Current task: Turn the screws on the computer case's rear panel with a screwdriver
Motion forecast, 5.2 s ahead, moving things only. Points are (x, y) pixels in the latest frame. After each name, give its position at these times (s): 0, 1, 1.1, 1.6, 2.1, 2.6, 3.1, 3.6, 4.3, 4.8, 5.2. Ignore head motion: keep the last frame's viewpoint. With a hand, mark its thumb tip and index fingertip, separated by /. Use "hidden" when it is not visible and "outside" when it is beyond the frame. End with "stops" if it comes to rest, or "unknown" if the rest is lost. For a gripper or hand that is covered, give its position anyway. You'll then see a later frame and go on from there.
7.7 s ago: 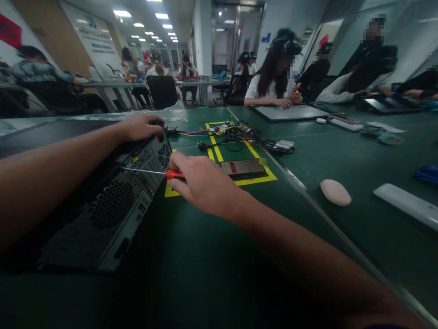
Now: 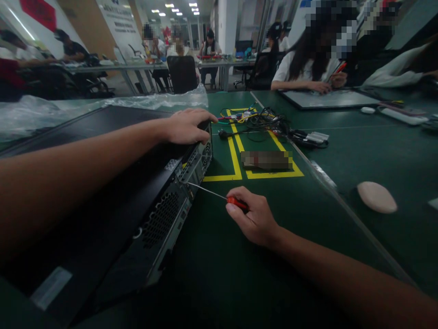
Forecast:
orange-handled screwdriver: (226, 198) (205, 195) (204, 194) (207, 193) (206, 193) (208, 176) (207, 180) stops
black computer case: (125, 194) (109, 188) (109, 189) (106, 189) (106, 189) (106, 186) stops
left hand: (205, 139)/(217, 122) (196, 131)/(203, 116) (196, 131)/(203, 116) (196, 130)/(203, 116) (196, 130)/(203, 115) (194, 127)/(201, 117) stops
right hand: (227, 203)/(226, 203) (206, 204)/(206, 194) (206, 203)/(206, 193) (209, 202)/(209, 193) (208, 202)/(207, 192) (213, 182)/(209, 171) (214, 188)/(214, 182) (212, 187)/(213, 181) (217, 189)/(215, 182) stops

